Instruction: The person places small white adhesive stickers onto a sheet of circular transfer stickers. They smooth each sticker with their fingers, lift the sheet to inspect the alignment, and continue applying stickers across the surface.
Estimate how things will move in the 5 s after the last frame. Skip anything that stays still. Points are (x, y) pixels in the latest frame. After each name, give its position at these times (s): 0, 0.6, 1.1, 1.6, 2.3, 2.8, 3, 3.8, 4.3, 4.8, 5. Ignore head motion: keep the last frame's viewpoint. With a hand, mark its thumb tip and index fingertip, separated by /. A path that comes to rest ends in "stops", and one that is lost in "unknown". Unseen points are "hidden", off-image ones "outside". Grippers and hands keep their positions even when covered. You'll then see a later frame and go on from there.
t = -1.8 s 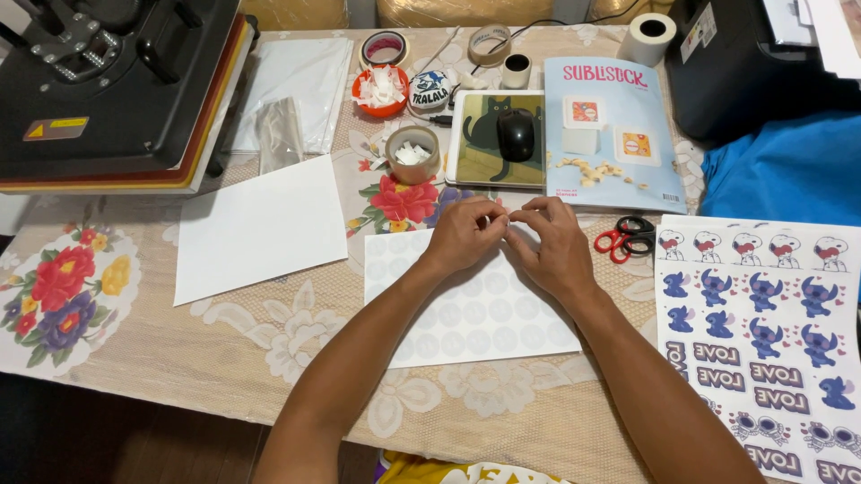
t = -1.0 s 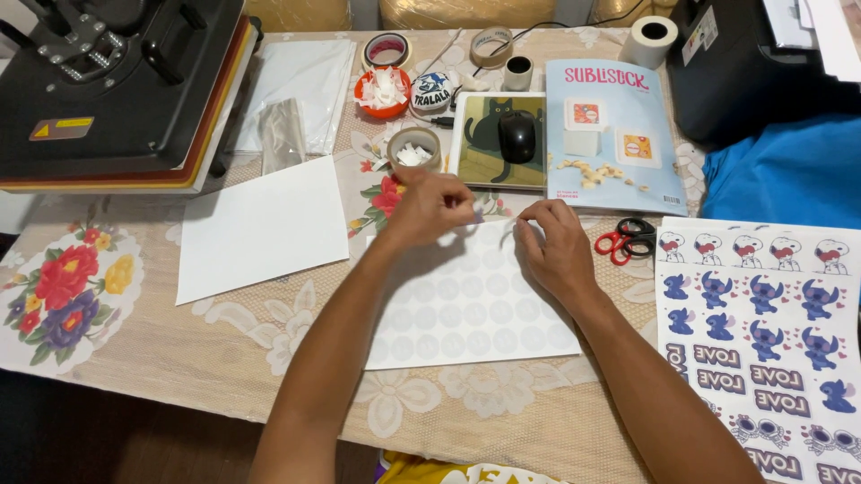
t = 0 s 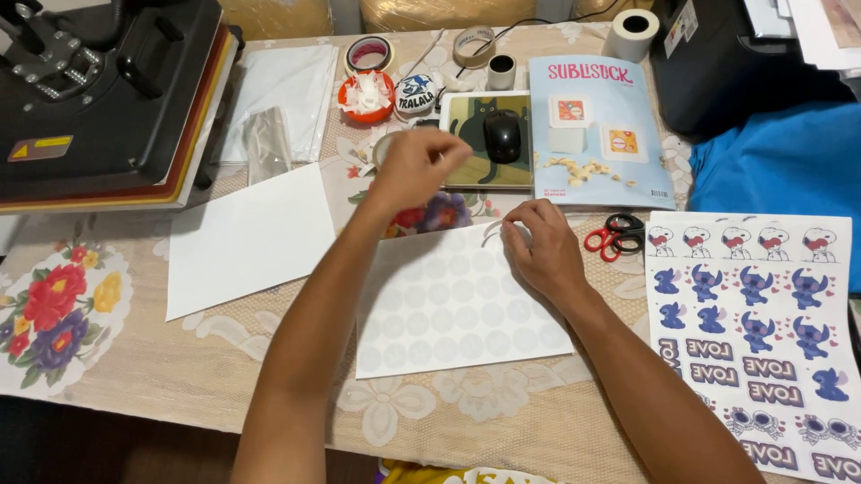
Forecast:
small strip of white adhesive tape: (491, 231) (494, 229) (493, 214) (469, 193) (507, 207) (508, 207) (508, 207) (506, 206) (506, 209) (519, 220) (521, 224)
left hand: (467, 150)/(470, 148) (494, 212)/(503, 206) (496, 217)/(500, 197) (474, 182)/(470, 170) (503, 213)/(503, 202) (502, 215)/(503, 202) (502, 215)/(504, 203) (495, 225)/(491, 208) (492, 232)/(494, 215) (500, 240)/(505, 225) (502, 244)/(507, 229)
right hand: (508, 221)/(505, 223) (512, 217)/(505, 217) (515, 216)/(515, 201) (518, 231)/(532, 193) (517, 234)/(533, 195) (516, 234)/(533, 194) (516, 234)/(533, 195) (516, 231)/(534, 195) (523, 223)/(530, 207) (544, 226)/(542, 220) (544, 233)/(543, 227)

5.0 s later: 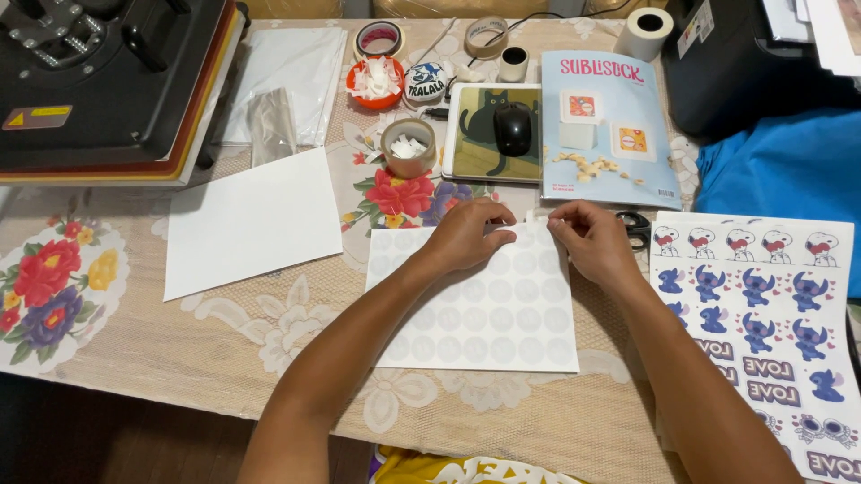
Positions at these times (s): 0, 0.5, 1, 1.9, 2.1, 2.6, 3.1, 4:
left hand: (511, 236)/(516, 222) (512, 240)/(516, 225) (515, 242)/(517, 227) (525, 263)/(521, 231) stops
right hand: (552, 226)/(551, 221) (552, 234)/(553, 224) (551, 249)/(556, 230) (548, 267)/(560, 238) (548, 262)/(558, 239) (557, 263)/(562, 244) (561, 241)/(559, 250) (564, 237)/(564, 245)

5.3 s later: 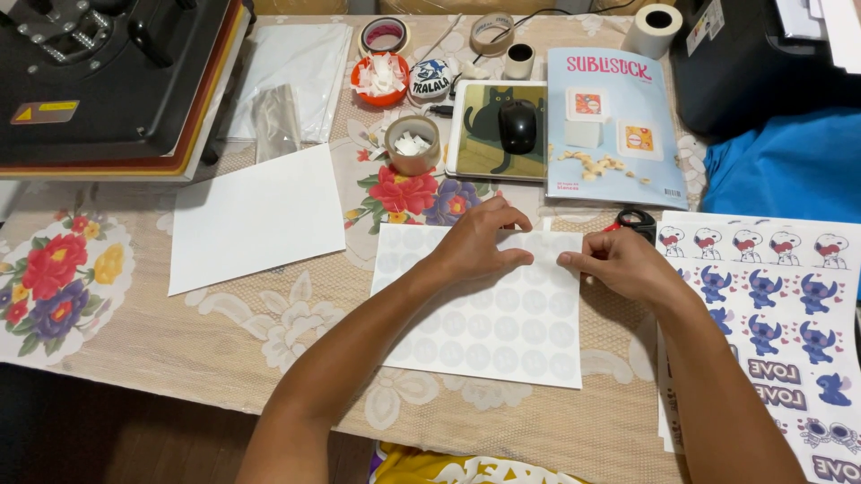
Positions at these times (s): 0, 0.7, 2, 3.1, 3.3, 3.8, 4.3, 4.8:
white sticker sheet stack with circle pattern: (479, 302) (480, 301) (480, 296) (485, 297) (491, 295) (561, 224) (558, 263) (571, 212)
left hand: (529, 258)/(528, 229) (530, 253)/(529, 226) (546, 224)/(544, 230) (558, 237)/(554, 230) (560, 228)/(555, 230) (584, 163)/(573, 150) (488, 343)/(492, 360) (476, 307)/(462, 295)
right hand: (566, 262)/(582, 279) (564, 264)/(584, 244) (556, 247)/(579, 202) (566, 227)/(583, 204) (584, 218)/(594, 201) (640, 222)/(593, 209) (630, 249)/(626, 238) (649, 222)/(652, 151)

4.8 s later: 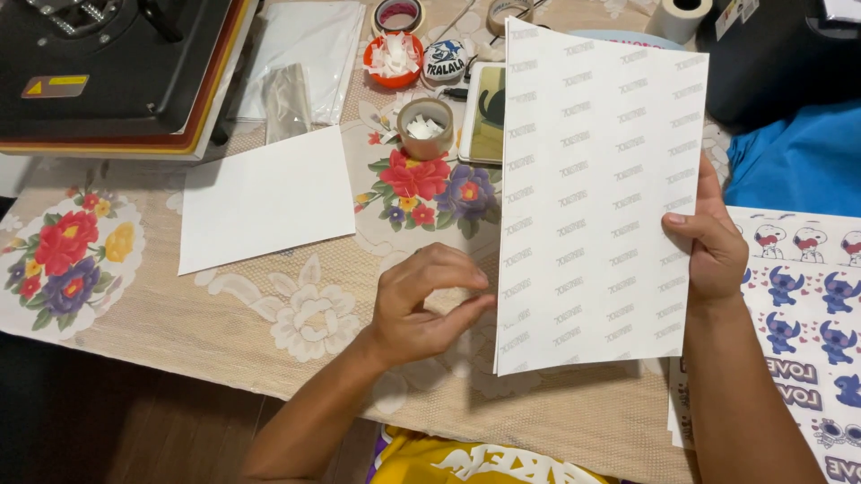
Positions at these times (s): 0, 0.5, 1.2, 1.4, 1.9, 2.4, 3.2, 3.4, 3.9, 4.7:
white sticker sheet stack with circle pattern: (596, 202) (594, 197) (595, 198) (597, 197) (600, 199) (649, 152) (563, 193) (512, 204) (482, 201) (469, 220)
left hand: (495, 296)/(482, 283) (481, 293)/(478, 265) (482, 289)/(487, 263) (482, 285)/(491, 258) (485, 277)/(494, 249) (504, 246)/(503, 226) (528, 255)/(500, 282) (517, 246)/(508, 284) (515, 268)/(529, 278) (526, 272)/(518, 264)
right hand: (675, 214)/(681, 140) (671, 213)/(682, 146) (675, 216)/(688, 149) (674, 217)/(689, 152) (676, 217)/(694, 151) (741, 183)/(774, 113) (640, 185)/(710, 103) (554, 287)/(563, 264) (529, 301)/(533, 277) (535, 299)/(530, 274)

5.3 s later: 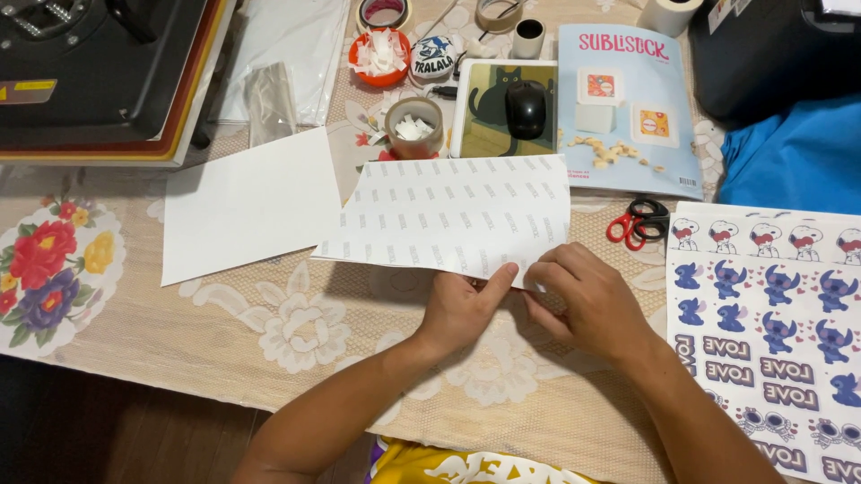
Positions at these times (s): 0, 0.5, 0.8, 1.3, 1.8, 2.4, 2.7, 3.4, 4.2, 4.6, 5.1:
white sticker sheet stack with circle pattern: (455, 218) (456, 220) (453, 219) (453, 219) (456, 220) (454, 216) (455, 218) (455, 218) (445, 223) (463, 140) (494, 162)
left hand: (519, 255)/(509, 260) (518, 269)/(511, 277) (516, 269)/(509, 276) (518, 262)/(513, 269) (518, 264)/(513, 271) (511, 273)/(506, 269) (514, 266)/(512, 262) (517, 257)/(513, 263) (532, 280)/(519, 267) (462, 217)/(417, 194) (451, 196)/(426, 153)
right hand: (520, 297)/(527, 279) (518, 298)/(523, 274) (520, 301)/(536, 292) (518, 295)/(524, 272) (518, 292)/(522, 273) (519, 288)/(523, 272) (517, 291)/(522, 276) (518, 291)/(522, 271) (535, 264)/(523, 255) (619, 231)/(620, 212) (599, 235)/(598, 210)

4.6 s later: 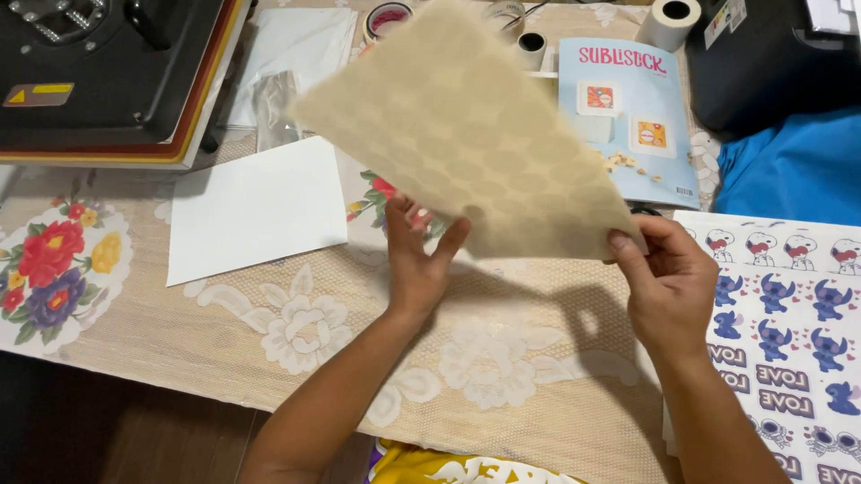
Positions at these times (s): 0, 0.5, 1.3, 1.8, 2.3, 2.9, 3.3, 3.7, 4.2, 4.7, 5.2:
white sticker sheet stack with circle pattern: (464, 148) (493, 170) (476, 173) (494, 174) (516, 152) (536, 147) (525, 142) (536, 141) (543, 145) (564, 187) (568, 183)
left hand: (462, 222)/(419, 200) (451, 202)/(427, 160) (462, 210)/(427, 159) (433, 123)/(429, 102) (452, 103)/(470, 95) (497, 127)/(498, 116) (491, 146)/(476, 90) (516, 165)/(503, 117) (483, 179)/(473, 123) (496, 203)/(500, 143) (495, 199)/(495, 134)
right hand: (614, 239)/(616, 220) (595, 242)/(595, 218) (530, 265)/(532, 251) (546, 261)/(558, 235) (532, 276)/(552, 249) (529, 273)/(565, 240) (530, 273)/(566, 241) (534, 270)/(569, 237) (649, 225)/(661, 204) (636, 227)/(665, 186) (634, 230)/(674, 189)

